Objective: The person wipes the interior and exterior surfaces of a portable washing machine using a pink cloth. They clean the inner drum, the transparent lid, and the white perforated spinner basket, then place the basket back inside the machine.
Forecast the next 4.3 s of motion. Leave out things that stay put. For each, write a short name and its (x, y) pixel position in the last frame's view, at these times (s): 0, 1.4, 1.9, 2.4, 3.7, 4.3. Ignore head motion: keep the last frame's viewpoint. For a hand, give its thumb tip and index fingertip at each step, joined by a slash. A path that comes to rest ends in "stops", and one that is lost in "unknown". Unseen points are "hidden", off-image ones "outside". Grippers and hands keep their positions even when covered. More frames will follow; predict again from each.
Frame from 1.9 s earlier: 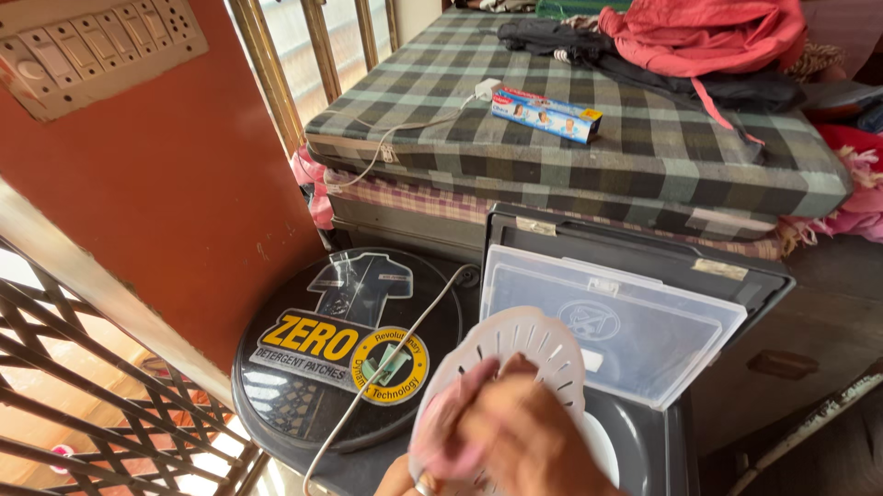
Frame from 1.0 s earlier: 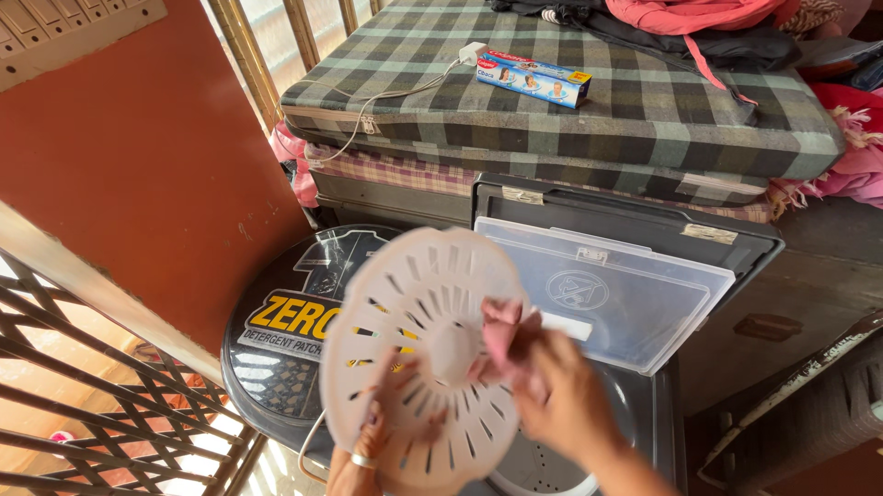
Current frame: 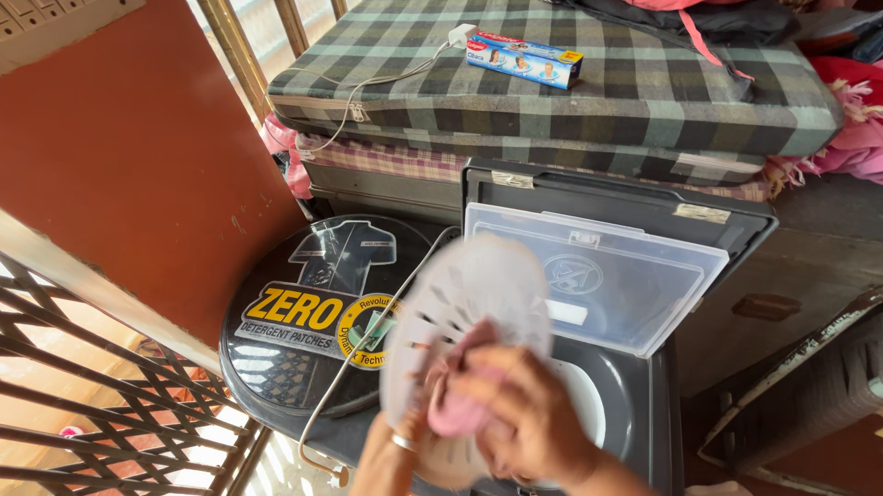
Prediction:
pink cloth: (458, 393) (569, 435) (522, 448) (499, 449) (519, 454) (543, 440)
white perforated plastic spinner disc: (465, 351) (372, 321) (365, 317) (362, 310) stops
left hand: (411, 401)/(433, 385) (343, 386)/(363, 333) (370, 373)/(386, 328) (465, 409)/(445, 353) (475, 409)/(445, 374) (482, 410)/(450, 375)
right hand: (489, 410)/(468, 377) (542, 465)/(521, 449) (532, 468)/(526, 443) (495, 437)/(489, 423) (529, 465)/(515, 456) (566, 449)/(550, 451)

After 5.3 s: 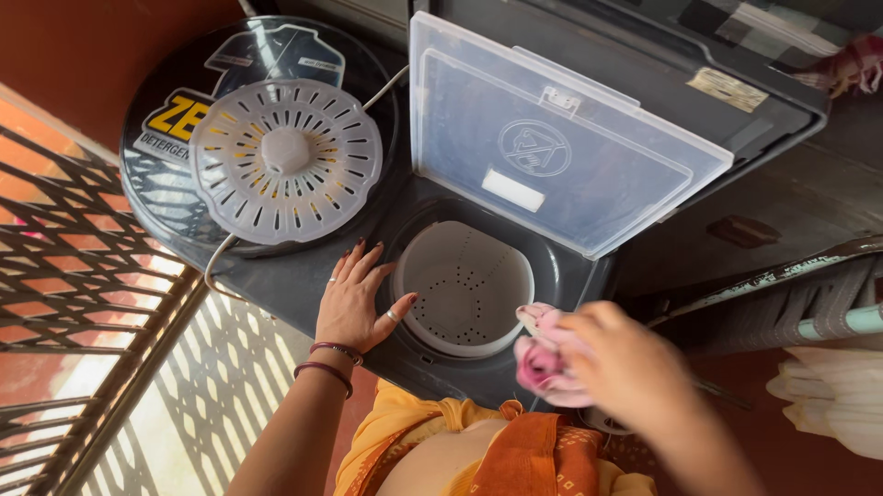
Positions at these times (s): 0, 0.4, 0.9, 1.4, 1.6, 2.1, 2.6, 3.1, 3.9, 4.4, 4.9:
pink cloth: (549, 358) (536, 319) (493, 353) (516, 353) (460, 372) (409, 354) (473, 348) (428, 338) (391, 346) (383, 357) (366, 345)
left hand: (414, 298)/(391, 264) (414, 300)/(391, 270) (404, 291)/(392, 273) (386, 280)/(385, 261) (374, 276)/(378, 258) (369, 275)/(373, 255) (382, 277)/(377, 258) stops
right hand: (572, 362)/(561, 329) (548, 300)/(539, 280) (496, 388)/(482, 363) (532, 337)/(516, 326) (476, 359)/(461, 346) (437, 355)/(415, 339) (485, 327)/(483, 310) (416, 342)/(408, 295) (401, 370)/(357, 321) (376, 419)/(329, 389) (389, 388)/(366, 379)

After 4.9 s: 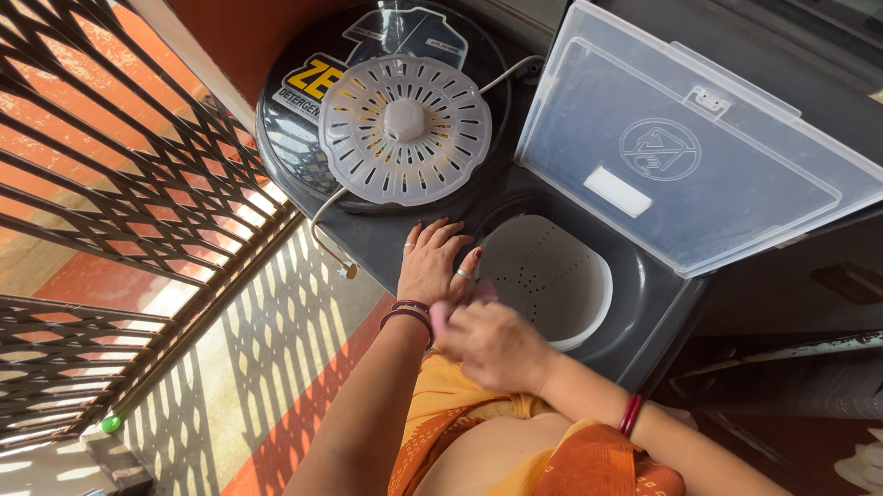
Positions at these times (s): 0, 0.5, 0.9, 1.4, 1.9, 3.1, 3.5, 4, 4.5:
pink cloth: (453, 314) (534, 338) (500, 306) (504, 307) (548, 344) (499, 245) (578, 299) (619, 334) (640, 303)
left hand: (478, 251)/(469, 238) (454, 233)/(467, 235) (453, 234)/(466, 234) (460, 236)/(468, 243) (470, 251)/(476, 250) (472, 286)/(464, 229) (480, 297)/(485, 243) (493, 303)/(513, 266) (490, 302)/(508, 274)
right hand: (468, 360)/(448, 346) (533, 326)/(531, 315) (497, 314)/(496, 287) (504, 308)/(503, 282) (542, 356)/(535, 328) (483, 289)/(479, 254) (581, 328)/(588, 307) (605, 373)/(646, 332) (631, 343)/(652, 321)

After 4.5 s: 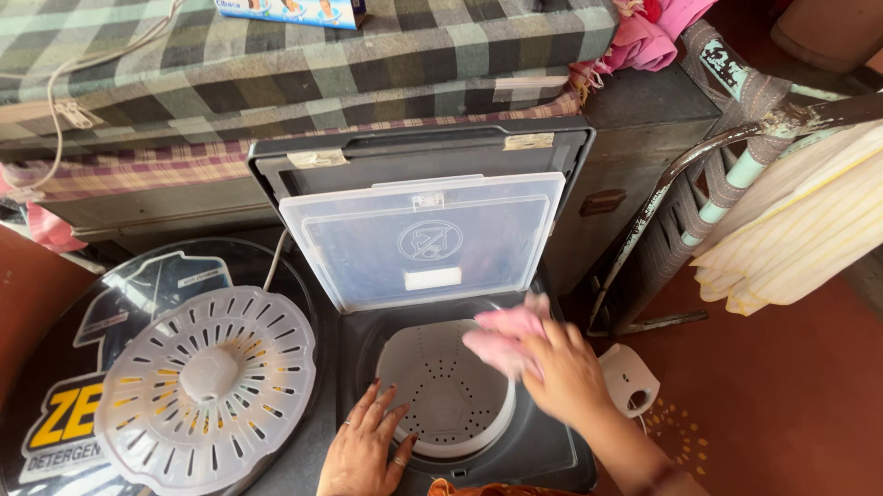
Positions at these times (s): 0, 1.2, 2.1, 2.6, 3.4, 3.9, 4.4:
pink cloth: (506, 338) (557, 404) (540, 298) (571, 380) (562, 326) (541, 314) (494, 342)
left hand: (410, 441)/(404, 402) (412, 440)/(396, 456) (480, 443)/(458, 445) (469, 420)/(448, 431) (464, 411)/(445, 429) (465, 411)/(447, 427) (446, 404)/(419, 404)
right hand: (527, 372)/(524, 344) (585, 418)/(583, 385) (537, 304)/(547, 290) (574, 368)/(567, 340) (558, 332)/(551, 309) (550, 347)/(543, 314) (496, 390)/(489, 381)

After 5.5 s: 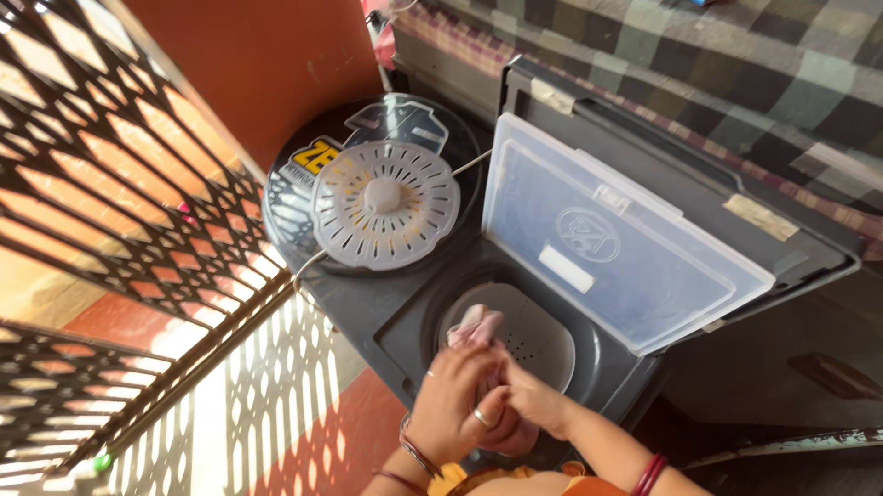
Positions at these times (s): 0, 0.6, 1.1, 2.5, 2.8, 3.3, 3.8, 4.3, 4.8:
pink cloth: (483, 355) (391, 330) (421, 356) (465, 395) (399, 314) (418, 371) (361, 349) (345, 312) (398, 311)
left hand: (497, 390)/(487, 349) (370, 350)/(360, 320) (417, 360)/(391, 336) (438, 409)/(440, 388) (377, 339)/(368, 323) (399, 377)/(389, 356) (419, 376)/(387, 326) (388, 324)/(362, 287) (418, 357)/(404, 319)
right hand: (489, 391)/(475, 345) (547, 397)/(533, 380) (543, 396)/(538, 391) stops

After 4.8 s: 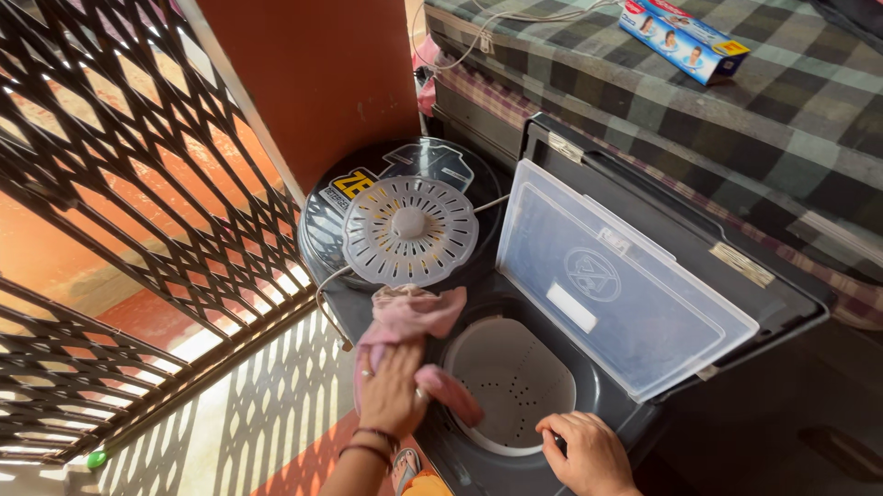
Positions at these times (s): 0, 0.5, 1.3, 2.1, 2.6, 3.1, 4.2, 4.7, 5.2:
pink cloth: (411, 333) (393, 331) (397, 331) (402, 355) (367, 333) (429, 453) (377, 385) (382, 396) (475, 383)
left hand: (425, 380)/(416, 342) (419, 378)/(406, 337) (410, 370)/(399, 347) (411, 384)/(396, 380) (361, 349)/(373, 350) (411, 425)/(425, 430) (384, 378)/(394, 383) (398, 405)/(393, 401) (455, 395)/(465, 378)
right hand: (547, 434)/(543, 427) (550, 435)/(547, 430) (550, 435)/(547, 430) (551, 434)/(548, 430) (551, 429)/(549, 428) (552, 423)/(551, 423) (553, 427)/(551, 428) (553, 432)/(551, 428) (468, 414)/(473, 371)

